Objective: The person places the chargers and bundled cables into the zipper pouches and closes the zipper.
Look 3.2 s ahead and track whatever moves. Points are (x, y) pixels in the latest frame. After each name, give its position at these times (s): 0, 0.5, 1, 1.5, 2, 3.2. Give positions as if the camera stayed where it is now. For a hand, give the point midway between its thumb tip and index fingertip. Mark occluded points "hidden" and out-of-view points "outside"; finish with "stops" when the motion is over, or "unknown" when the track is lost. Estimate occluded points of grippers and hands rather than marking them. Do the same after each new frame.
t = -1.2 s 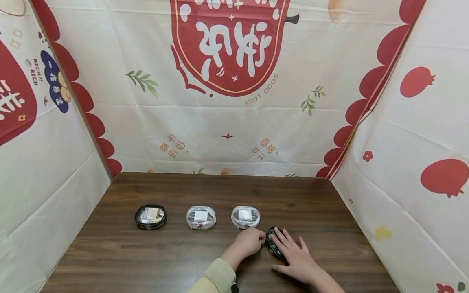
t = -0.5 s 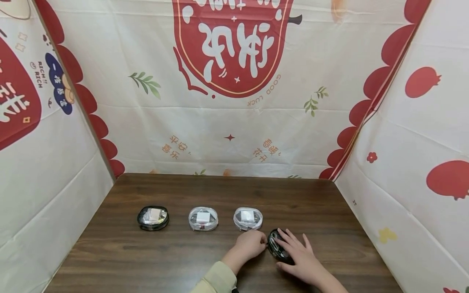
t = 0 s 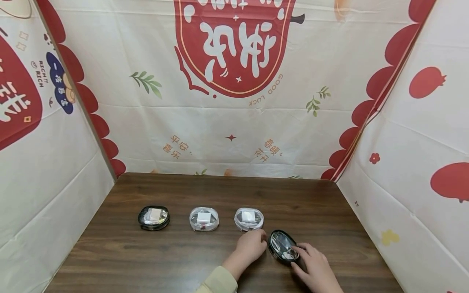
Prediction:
black oval zipper pouch: (284, 246) (287, 246) (294, 235) (295, 225) stops
left hand: (272, 240) (281, 239) (292, 238) (294, 231) (294, 228) (260, 229)
right hand: (298, 256) (303, 263) (312, 246) (312, 233) (312, 230) (305, 229)

